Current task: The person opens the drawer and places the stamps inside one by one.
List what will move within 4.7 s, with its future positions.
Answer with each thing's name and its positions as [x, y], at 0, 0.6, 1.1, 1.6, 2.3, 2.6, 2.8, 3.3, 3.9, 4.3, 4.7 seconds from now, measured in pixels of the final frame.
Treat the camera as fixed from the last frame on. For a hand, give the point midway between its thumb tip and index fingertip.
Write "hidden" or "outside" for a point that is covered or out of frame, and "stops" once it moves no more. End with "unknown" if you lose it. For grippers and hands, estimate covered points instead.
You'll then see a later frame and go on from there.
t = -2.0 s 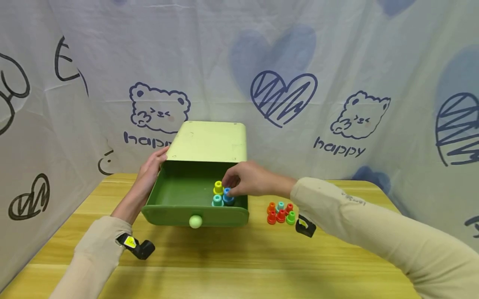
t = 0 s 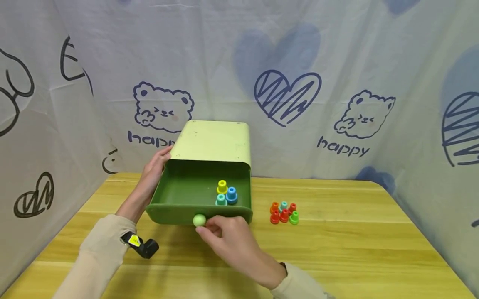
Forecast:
green drawer with round knob: [200, 208] [200, 203] [203, 194] [204, 184] [206, 174] [207, 172] stops
green drawer with round knob: hidden hidden hidden hidden [197, 192] [197, 192] [197, 192] [197, 192] [207, 190] stops
right hand: [200, 225] [199, 220] [200, 210] [203, 198] [204, 185] [204, 182] [205, 180] [206, 178] [211, 200] [208, 200] [207, 202]

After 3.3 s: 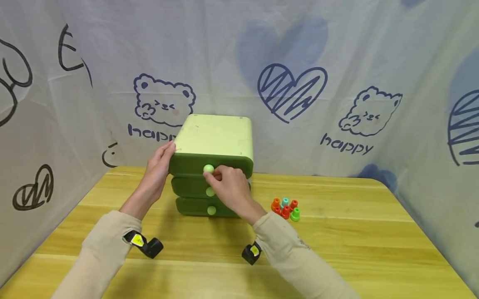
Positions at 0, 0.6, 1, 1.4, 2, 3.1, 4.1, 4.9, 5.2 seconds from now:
green drawer with round knob: [202, 188] [208, 187] [208, 186] [209, 189] [208, 199] [207, 212] [206, 217] stops
right hand: [207, 174] [212, 197] [209, 196] [208, 199] [205, 213] [204, 227] [220, 228] [296, 202] [294, 206]

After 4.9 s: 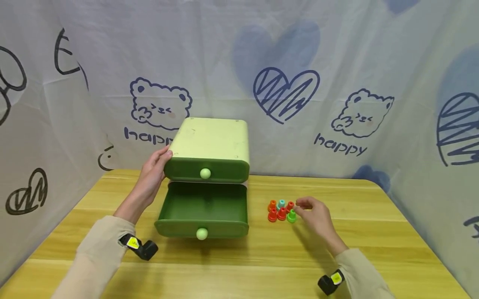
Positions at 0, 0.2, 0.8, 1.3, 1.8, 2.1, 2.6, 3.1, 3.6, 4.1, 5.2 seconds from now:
green stamp: [292, 216] [292, 216] [291, 215] [295, 212] [294, 206] [288, 205] [273, 206] [264, 202] [250, 198] [238, 204] [216, 210]
right hand: [292, 202] [290, 206] [287, 210] [290, 206] [289, 200] [282, 199] [268, 200] [261, 199] [246, 194] [235, 201] [214, 206]

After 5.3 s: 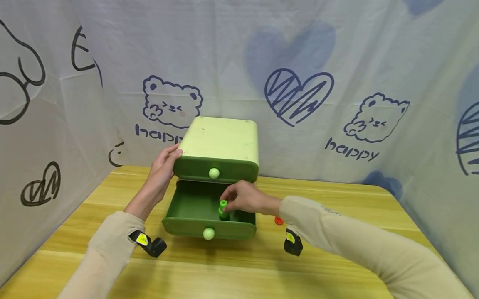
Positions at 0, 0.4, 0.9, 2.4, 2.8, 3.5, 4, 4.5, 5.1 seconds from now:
right hand: [221, 205] [221, 204] [224, 201] [290, 190] [287, 203] [286, 209] [286, 212] [285, 213] [287, 208]

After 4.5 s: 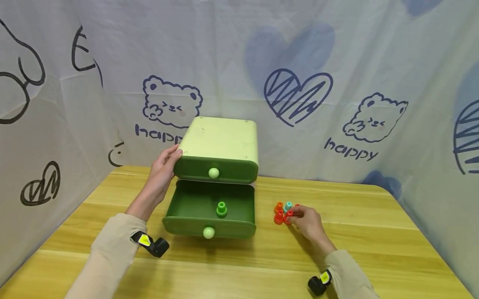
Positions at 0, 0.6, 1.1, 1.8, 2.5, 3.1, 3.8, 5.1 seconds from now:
red stamp: [288, 218] [289, 214] [288, 210] [279, 209] [268, 207] [262, 201] [247, 200] [233, 210]
right hand: [285, 213] [286, 208] [283, 204] [275, 203] [264, 203] [257, 196] [244, 194] [230, 206]

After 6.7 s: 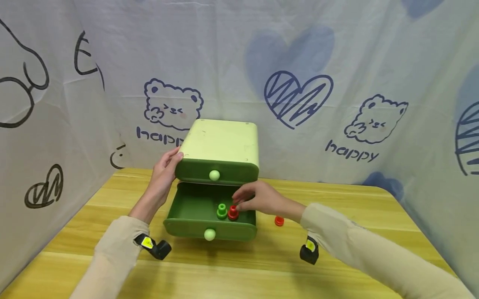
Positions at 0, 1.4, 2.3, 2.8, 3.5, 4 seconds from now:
right hand: [234, 201] [275, 196] [276, 214] [275, 215] [273, 214] [269, 210]

